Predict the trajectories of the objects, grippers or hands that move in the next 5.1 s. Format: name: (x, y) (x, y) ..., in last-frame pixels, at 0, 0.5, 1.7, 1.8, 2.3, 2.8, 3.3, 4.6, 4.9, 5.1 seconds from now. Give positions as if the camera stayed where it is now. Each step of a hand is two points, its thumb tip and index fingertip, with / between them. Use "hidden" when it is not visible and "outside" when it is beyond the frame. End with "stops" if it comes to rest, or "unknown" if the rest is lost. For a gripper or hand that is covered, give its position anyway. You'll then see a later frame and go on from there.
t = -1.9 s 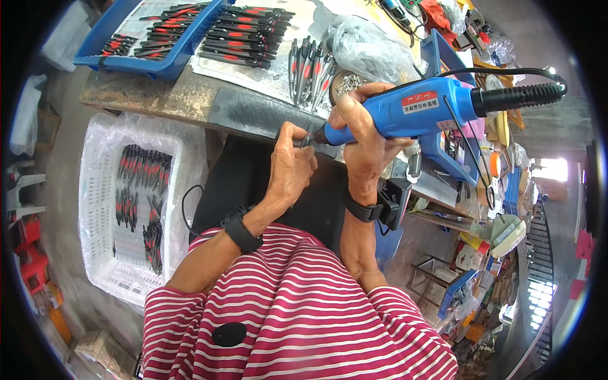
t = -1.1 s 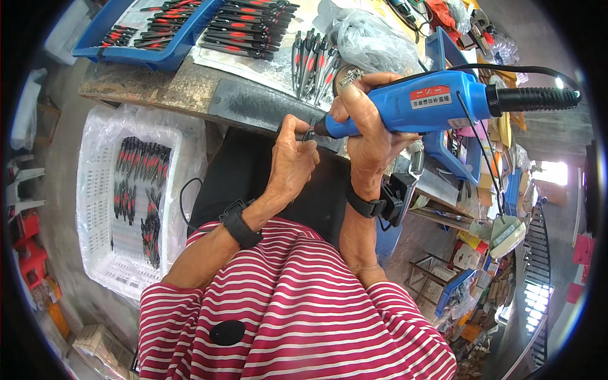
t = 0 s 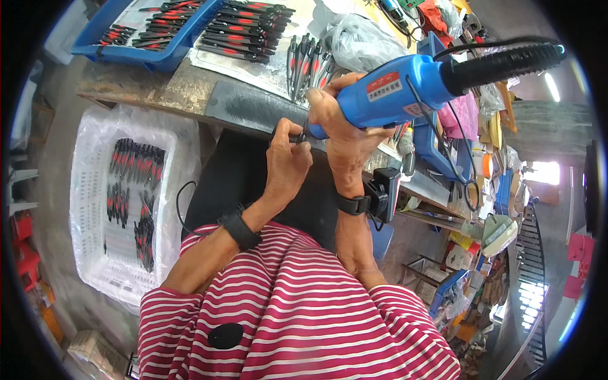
blue electric screwdriver: (391, 92) (415, 113) (403, 121) (400, 119) (402, 118) (401, 119) (404, 113) (433, 119) (428, 117) (425, 115)
slim black and red hand tool: hidden hidden hidden hidden (254, 6) (248, 2) (256, 34) (298, 146) stops
left hand: (306, 146)/(299, 135) (299, 144)/(294, 129) (254, 49)/(259, 43) (237, 38)/(244, 28) (259, 36)/(272, 32) (254, 17)/(259, 12) (272, 36)/(273, 25) (302, 143)/(300, 133) stops
right hand: (314, 94)/(329, 91) (353, 100)/(368, 88) (347, 107)/(366, 96) (344, 106)/(363, 95) (344, 106)/(366, 94) (344, 106)/(366, 94) (341, 101)/(361, 93) (353, 97)/(379, 85) (355, 96)/(372, 81) (342, 100)/(372, 86)

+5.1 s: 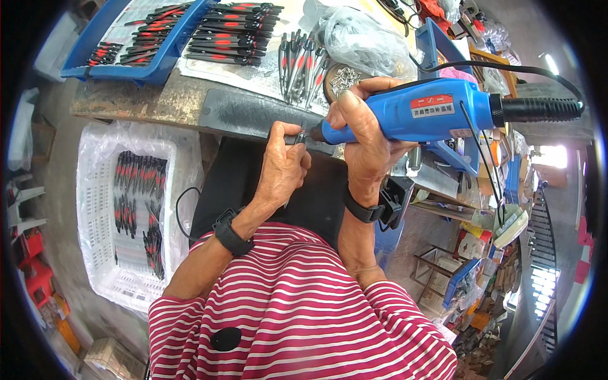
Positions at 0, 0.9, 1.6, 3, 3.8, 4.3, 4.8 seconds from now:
blue electric screwdriver: (427, 110) (417, 109) (401, 94) (408, 93) (381, 85) (418, 101) (400, 110)
slim black and red hand tool: (299, 146) (301, 145) (300, 143) (298, 143) (301, 140) (297, 143) (295, 62)
left hand: (302, 145)/(298, 134) (304, 141)/(300, 136) (304, 143)/(297, 133) (305, 146)/(298, 133) (304, 147)/(294, 129) (302, 147)/(295, 130) (299, 64)/(295, 59)
right hand: (336, 101)/(368, 82) (359, 104)/(349, 85) (326, 92)/(342, 77) (320, 90)/(343, 75) (304, 88)/(315, 90) (346, 87)/(361, 77) (340, 101)/(361, 90)

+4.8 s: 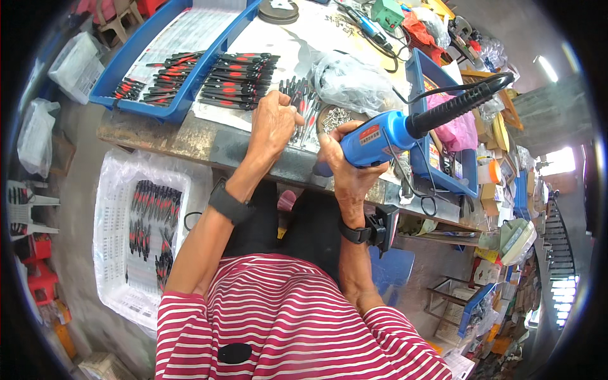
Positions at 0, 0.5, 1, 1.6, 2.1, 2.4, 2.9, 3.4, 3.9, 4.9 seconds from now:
blue electric screwdriver: (375, 140) (372, 142) (373, 138) (372, 135) (376, 138) (379, 138) (386, 132) (398, 139) (405, 140) (393, 134)
slim black and red hand tool: (290, 106) (312, 103) hidden hidden hidden hidden hidden hidden hidden hidden
slim black and red hand tool: hidden hidden hidden (247, 57) (241, 58) (231, 61) (289, 189) (297, 188) (297, 184) (298, 182)
left hand: (293, 108)/(290, 103) (312, 102)/(310, 94) (284, 102)/(291, 90) (247, 81)/(261, 73) (249, 74)/(256, 68) (241, 65)/(245, 57) (304, 162)/(301, 160) (303, 182)/(299, 168) (302, 183)/(297, 171) (302, 182)/(297, 173)
right hand: (322, 138)/(340, 127) (319, 138)/(335, 128) (319, 134)/(334, 127) (318, 135)/(336, 126) (321, 135)/(339, 125) (325, 136)/(343, 123) (330, 131)/(340, 122) (337, 130)/(353, 123) (339, 129)/(353, 114) (320, 132)/(339, 119)

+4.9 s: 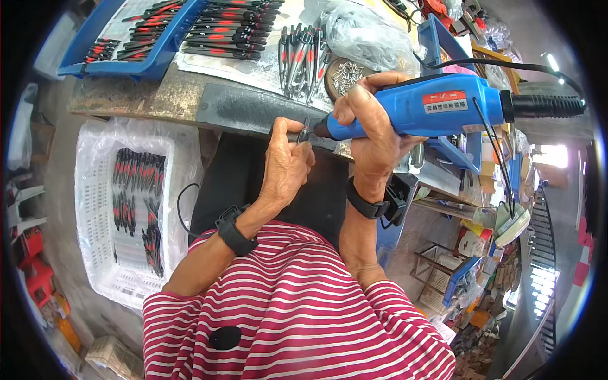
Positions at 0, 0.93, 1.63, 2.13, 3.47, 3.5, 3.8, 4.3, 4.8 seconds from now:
blue electric screwdriver: (439, 106) (423, 97) (419, 86) (430, 104) (424, 101) (424, 100) (405, 84) (378, 92) (411, 111)
slim black and red hand tool: (302, 143) (302, 142) (302, 141) (302, 140) (303, 139) (304, 139) (304, 136) (301, 138) (277, 134)
left hand: (307, 144)/(300, 133) (308, 143)/(300, 132) (308, 142)/(301, 131) (310, 139)/(301, 129) (309, 145)/(299, 129) (309, 145)/(298, 128) (307, 146)/(297, 126) (310, 145)/(297, 124) (285, 109)/(279, 101)
right hand: (349, 88)/(372, 76) (334, 88)/(353, 84) (335, 80)/(350, 79) (342, 88)/(364, 77) (345, 94)/(346, 84) (347, 97)/(345, 84) (332, 81)/(334, 84) (307, 88)/(326, 81) (350, 95)/(367, 87)

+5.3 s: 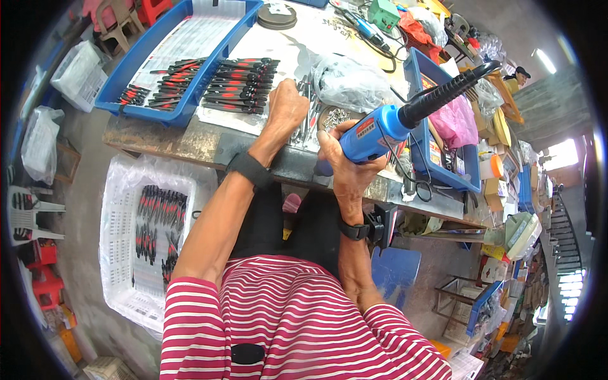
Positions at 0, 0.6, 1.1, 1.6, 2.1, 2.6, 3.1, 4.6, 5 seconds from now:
blue electric screwdriver: (372, 134) (382, 138) (385, 141) (385, 145) (376, 146) (372, 143) (377, 149) (370, 144) (376, 142)
slim black and red hand tool: hidden hidden hidden hidden hidden hidden hidden (249, 62) (230, 56)
left hand: (296, 95)/(295, 94) (320, 159)/(327, 139) (357, 357)/(365, 348) (326, 338)/(318, 326) (328, 351)/(321, 342) (348, 360)/(357, 346) (335, 364)/(330, 358) (256, 81)/(264, 75) (240, 50)/(243, 43)
right hand: (320, 135)/(336, 126) (330, 134)/(345, 129) (331, 136)/(346, 126) (336, 140)/(345, 132) (322, 143)/(340, 127) (324, 141)/(338, 128) (327, 146)/(341, 134) (322, 143)/(339, 130) (328, 142)/(333, 134)

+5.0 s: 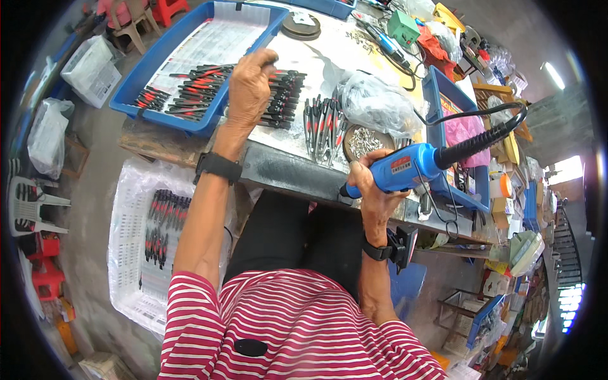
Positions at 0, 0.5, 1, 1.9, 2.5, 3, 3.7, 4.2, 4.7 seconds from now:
blue electric screwdriver: (403, 168) (410, 163) (415, 166) (427, 167) (423, 166) (420, 164) (417, 160) (399, 153) (403, 152)
slim black and red hand tool: (261, 68) (311, 220) (321, 221) (322, 207) (323, 206) (322, 205) stops
left hand: (272, 62)/(275, 55) (322, 189)/(324, 186) (329, 199)/(324, 184) stops
right hand: (358, 165)/(362, 156) (358, 160)/(371, 148) (365, 160)/(371, 155) (366, 157)/(373, 147) (363, 158)/(371, 147) (351, 166)/(367, 143) (356, 161)/(360, 156) (342, 155)/(349, 154) (346, 153)/(360, 144)

